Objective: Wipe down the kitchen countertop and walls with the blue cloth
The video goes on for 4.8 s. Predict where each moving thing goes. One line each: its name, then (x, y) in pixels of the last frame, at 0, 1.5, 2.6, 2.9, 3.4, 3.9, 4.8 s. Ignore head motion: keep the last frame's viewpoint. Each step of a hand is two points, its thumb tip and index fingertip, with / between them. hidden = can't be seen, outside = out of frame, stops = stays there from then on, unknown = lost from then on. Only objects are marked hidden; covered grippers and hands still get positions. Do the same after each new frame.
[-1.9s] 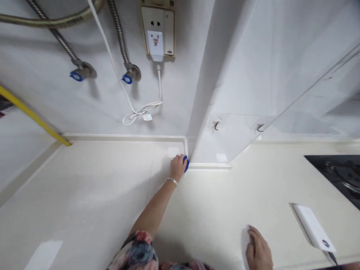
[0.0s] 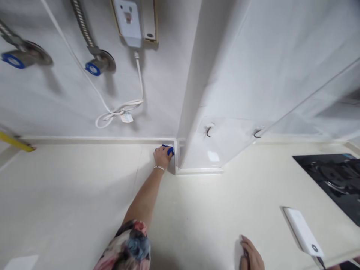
blue cloth: (168, 150) (222, 173) (141, 197) (155, 176) (165, 147) (149, 148) (150, 194)
left hand: (171, 153)/(171, 148) (228, 182)/(230, 176) (152, 206)/(151, 192) (164, 183)/(164, 174) (172, 152)/(173, 147) (155, 151)/(156, 146) (159, 202)/(160, 190)

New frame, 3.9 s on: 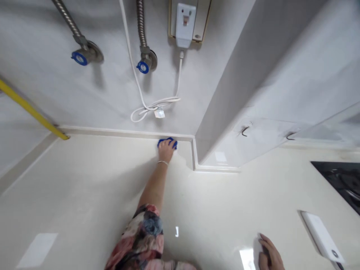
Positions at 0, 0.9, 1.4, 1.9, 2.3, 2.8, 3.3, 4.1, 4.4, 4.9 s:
blue cloth: (168, 143) (172, 185) (231, 232) outside outside (125, 226) (162, 180) (184, 142) (183, 144) (182, 168)
left hand: (173, 146)/(174, 141) (180, 194)/(180, 183) (241, 253)/(243, 236) outside outside (138, 229)/(133, 215) (171, 187)/(169, 176) (190, 146)/(188, 141) (189, 147)/(188, 142) (189, 174)/(188, 166)

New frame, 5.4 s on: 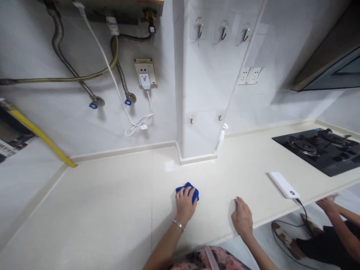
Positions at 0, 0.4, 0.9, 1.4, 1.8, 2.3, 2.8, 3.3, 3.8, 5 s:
blue cloth: (188, 192) (186, 194) (164, 170) (170, 152) (170, 147) (171, 153) (175, 174) (177, 162) (179, 154) (180, 158)
left hand: (194, 198)/(195, 190) (191, 202)/(192, 192) (171, 172)/(169, 167) (175, 154)/(174, 150) (175, 149)/(174, 145) (176, 156)/(175, 152) (180, 177)/(181, 171) (175, 158)/(174, 157) (178, 154)/(178, 151) (179, 157)/(178, 154)
right hand: (237, 211)/(235, 201) (242, 209)/(237, 200) (247, 204)/(244, 198) (248, 207)/(247, 200) (249, 208)/(248, 201) (248, 205)/(245, 198) stops

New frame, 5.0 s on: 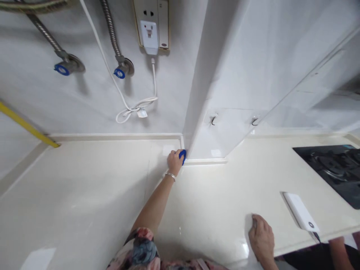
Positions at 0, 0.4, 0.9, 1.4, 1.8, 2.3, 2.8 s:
blue cloth: (183, 156) (183, 162) (183, 161) (215, 159) (220, 162) (170, 164) (151, 187)
left hand: (182, 155)/(182, 151) (184, 165)/(184, 159) (187, 164)/(186, 160) (219, 161)/(218, 158) (222, 165)/(225, 164) (170, 170)/(173, 163) (153, 192)/(155, 181)

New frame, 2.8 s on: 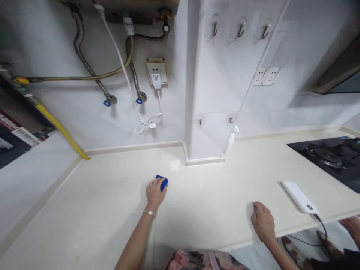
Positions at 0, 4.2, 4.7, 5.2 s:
blue cloth: (162, 182) (102, 188) (198, 181) (220, 216)
left hand: (164, 186)/(165, 178) (103, 190)/(92, 185) (201, 187)/(201, 179) (221, 227)/(229, 217)

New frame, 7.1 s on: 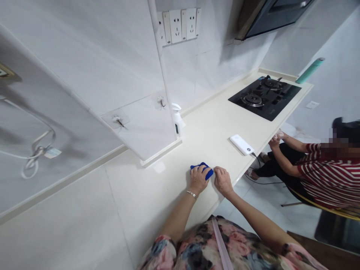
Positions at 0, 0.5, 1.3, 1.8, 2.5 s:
blue cloth: (202, 171) (195, 190) (190, 173) (193, 187) (191, 165)
left hand: (208, 179)/(210, 169) (191, 188)/(187, 180) (189, 183)/(190, 174) (178, 191)/(178, 186) (187, 173)/(187, 167)
right hand: (218, 177)/(213, 172) (216, 178)/(212, 173) (201, 179)/(200, 177) (204, 176)/(202, 173) (202, 173)/(197, 167)

